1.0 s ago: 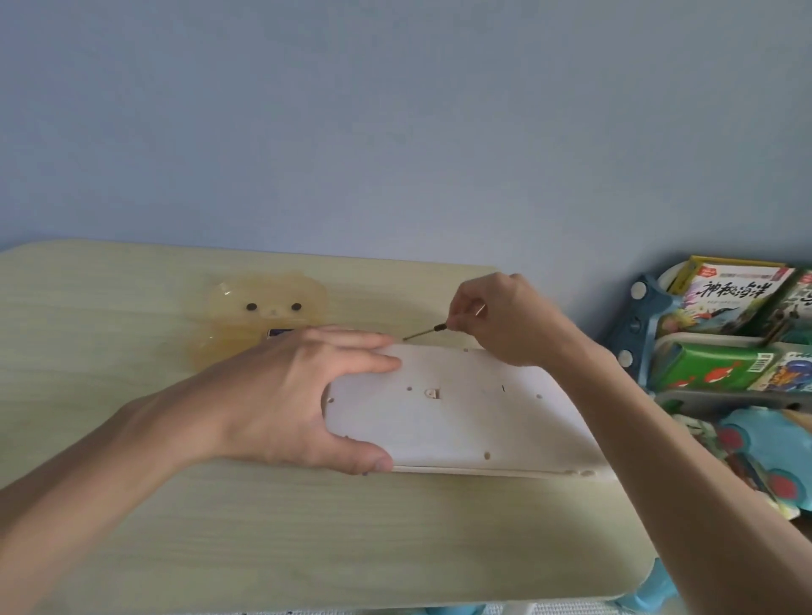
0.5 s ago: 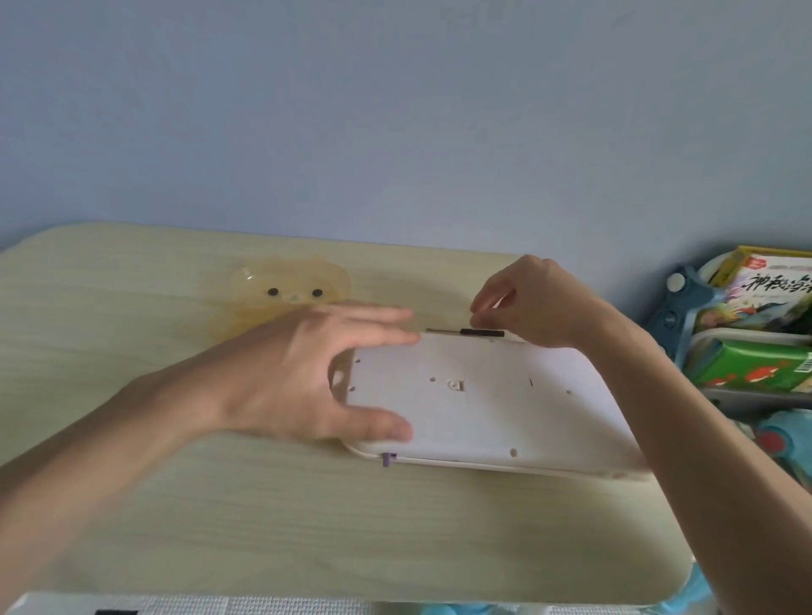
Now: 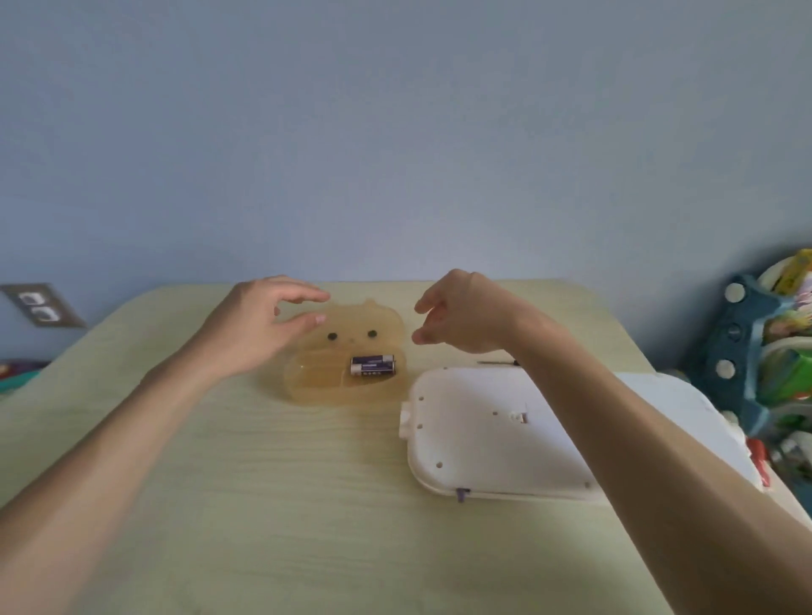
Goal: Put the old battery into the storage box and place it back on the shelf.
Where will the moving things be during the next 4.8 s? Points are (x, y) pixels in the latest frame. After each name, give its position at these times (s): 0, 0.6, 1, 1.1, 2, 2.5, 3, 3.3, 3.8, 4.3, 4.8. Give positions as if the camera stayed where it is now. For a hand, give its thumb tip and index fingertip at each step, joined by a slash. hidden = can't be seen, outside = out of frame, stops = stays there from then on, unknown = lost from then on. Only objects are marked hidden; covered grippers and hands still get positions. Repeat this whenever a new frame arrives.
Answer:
small black-handled screwdriver: (507, 364) (507, 364) (507, 364) (507, 364) (507, 364) (512, 341) outside hidden hidden hidden hidden
translucent yellow bear storage box: (346, 359) (328, 347) (313, 368) (319, 365) (369, 345) (391, 339) hidden hidden hidden hidden hidden
left hand: (323, 316)/(330, 297) (300, 331)/(306, 293) (321, 332)/(318, 330) (327, 355)/(326, 337) (379, 351)/(374, 302) (398, 367)/(381, 302) outside unknown
right hand: (412, 335)/(416, 307) (388, 315)/(394, 306) (389, 338)/(401, 316) (391, 359)/(397, 320) (511, 346)/(504, 328) (519, 343)/(515, 343) outside unknown

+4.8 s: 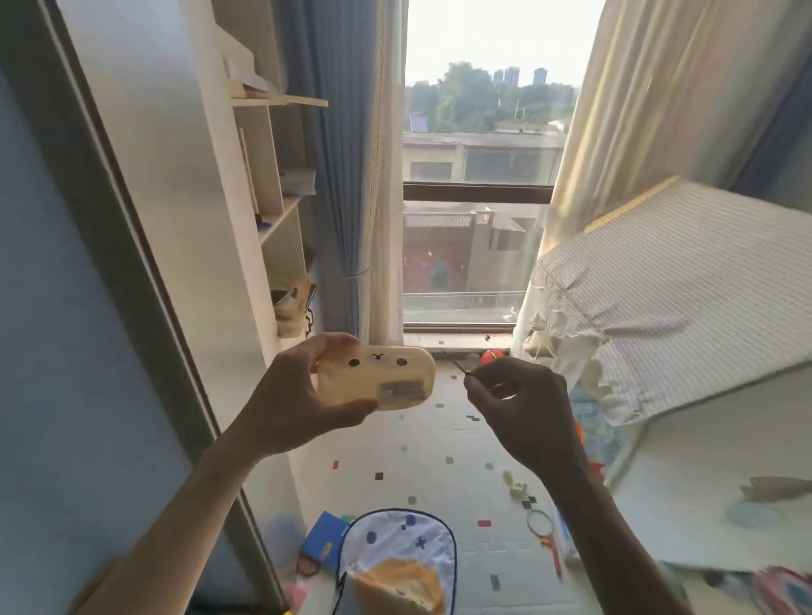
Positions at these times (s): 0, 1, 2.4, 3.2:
small black-handled screwdriver: (466, 373) (451, 206) (307, 174) (291, 192)
translucent yellow bear storage box: (376, 378) (413, 205) (296, 189) (286, 195)
left hand: (377, 406)/(360, 341) (416, 212)/(405, 198) (304, 194)/(285, 183) (290, 196)/(272, 185)
right hand: (469, 379)/(467, 384) (453, 211)/(452, 211) (306, 176)/(311, 178) (290, 191)/(286, 192)

